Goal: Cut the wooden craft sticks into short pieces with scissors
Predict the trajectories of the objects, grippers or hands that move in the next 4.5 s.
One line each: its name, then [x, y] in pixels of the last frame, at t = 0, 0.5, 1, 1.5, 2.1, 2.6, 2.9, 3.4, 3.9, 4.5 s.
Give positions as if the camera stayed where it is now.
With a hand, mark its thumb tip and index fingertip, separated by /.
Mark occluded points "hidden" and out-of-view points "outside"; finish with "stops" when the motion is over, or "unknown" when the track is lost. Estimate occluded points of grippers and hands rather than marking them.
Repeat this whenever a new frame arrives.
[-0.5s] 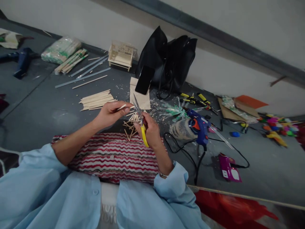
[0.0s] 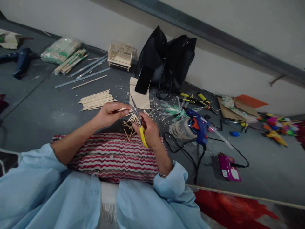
scissors with yellow and red handles: [140, 120] [140, 120] [140, 119] [147, 117] stops
long wooden stick: [89, 82] [89, 82] [89, 82] [89, 82] [89, 82] [89, 82] [89, 82] [90, 81] [99, 63] [118, 87]
short wooden stick: [122, 109] [122, 110] [121, 110] [111, 100] [119, 100] hidden hidden hidden [89, 69] [115, 97]
short wooden stick: [130, 111] [130, 112] [130, 111] [119, 98] [120, 100] [118, 94] hidden hidden hidden hidden
left hand: [130, 113]/[131, 112] [130, 114]/[131, 114] [130, 113]/[131, 111] [122, 102]/[120, 99] [127, 103]/[128, 107] [115, 97]/[116, 94] [103, 96]/[104, 96] [90, 86]/[89, 86] [98, 79]/[94, 74] [123, 102]/[125, 101]
right hand: [133, 123]/[136, 114] [135, 124]/[135, 113] [139, 123]/[136, 116] [140, 117]/[140, 113] stops

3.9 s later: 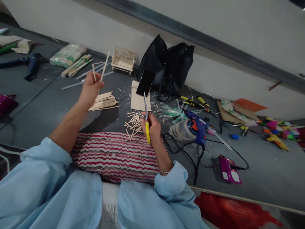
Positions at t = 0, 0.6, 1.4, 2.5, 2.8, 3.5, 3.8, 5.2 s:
long wooden stick: [105, 67] [122, 89] [120, 92] [124, 94] [116, 91] [116, 88] [114, 89] [121, 87]
short wooden stick: [94, 73] [118, 99] [116, 101] [121, 99] [116, 95] [116, 93] [114, 92] [120, 95]
left hand: [102, 82]/[99, 77] [125, 103]/[127, 103] [127, 97]/[120, 110] [124, 101]/[120, 108] [122, 99]/[122, 103] [124, 98]/[123, 102] [122, 96]/[121, 100] [128, 99]/[126, 103]

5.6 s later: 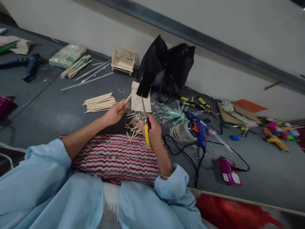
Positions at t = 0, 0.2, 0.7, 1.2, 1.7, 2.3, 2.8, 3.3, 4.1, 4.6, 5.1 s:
long wooden stick: [128, 99] [135, 104] [138, 111] [139, 111] [142, 109] [141, 111] [140, 110] [140, 111] [139, 109] [138, 107] [140, 114]
short wooden stick: [126, 101] [132, 106] [134, 112] [134, 112] [135, 110] [132, 111] [131, 111] [130, 112] [130, 110] [129, 109] [131, 113]
left hand: [129, 105]/[128, 109] [129, 110]/[129, 113] [129, 114]/[130, 116] [126, 116]/[130, 116] [132, 112]/[133, 111] [132, 113]/[131, 115] [131, 112]/[130, 114] [131, 113]/[129, 115] [130, 111]/[129, 114] [129, 110]/[128, 112] [128, 114]/[129, 114]
right hand: [141, 121]/[142, 114] [140, 121]/[142, 113] [138, 123]/[140, 113] [141, 125]/[140, 115] [143, 126]/[141, 117] [141, 127]/[140, 117] stops

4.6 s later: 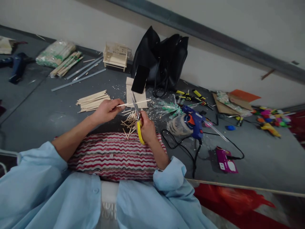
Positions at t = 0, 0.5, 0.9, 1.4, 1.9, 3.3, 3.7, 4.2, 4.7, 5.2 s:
scissors with yellow and red handles: [138, 116] [142, 116] [146, 115] [146, 115] [140, 116] [137, 119] [147, 113] [154, 115] [153, 117] [148, 122]
long wooden stick: [133, 103] [136, 110] [128, 114] [127, 112] [127, 105] [123, 109] [122, 98] hidden hidden hidden
short wooden stick: [124, 105] [126, 109] [124, 113] [123, 112] [120, 103] [117, 105] [115, 97] hidden hidden hidden
left hand: [123, 106]/[123, 108] [123, 110]/[124, 111] [125, 114]/[123, 115] [125, 113]/[121, 115] [127, 108]/[127, 107] [125, 111]/[123, 114] [120, 101]/[120, 103] [101, 94]/[99, 94] [111, 98]/[111, 101] [121, 104]/[116, 110]

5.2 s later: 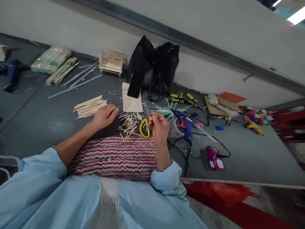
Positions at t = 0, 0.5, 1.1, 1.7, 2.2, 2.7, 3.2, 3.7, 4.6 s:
left hand: [118, 109]/[113, 115] [133, 125]/[139, 110] [130, 89]/[131, 88] [127, 91]/[131, 85] [126, 91]/[129, 84] [134, 116]/[137, 112] [137, 132]/[142, 134] [135, 136]/[142, 139] [136, 136]/[142, 139]
right hand: [154, 114]/[152, 113] [151, 113]/[144, 107] [141, 97]/[144, 91] [140, 95]/[140, 86] [140, 94]/[142, 87] [139, 104]/[134, 95] [142, 101]/[137, 89] [143, 100]/[137, 90] [144, 99]/[138, 87]

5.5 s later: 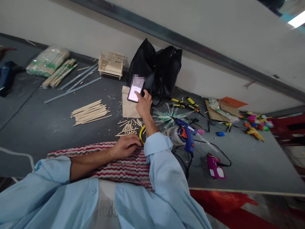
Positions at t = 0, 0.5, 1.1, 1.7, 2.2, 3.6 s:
bundle of wooden sticks: [91, 113] [91, 113] [91, 113] [91, 113] [91, 113] [90, 96]
left hand: [135, 143]/[141, 148] [135, 143]/[141, 147] [135, 143]/[141, 147] [135, 146]/[141, 150] [106, 110]/[109, 101] [97, 101]/[98, 99]
right hand: [141, 102]/[135, 92] [141, 103]/[135, 93] [140, 104]/[135, 93] [138, 116]/[136, 105] [147, 119]/[144, 111] [143, 120]/[139, 112]

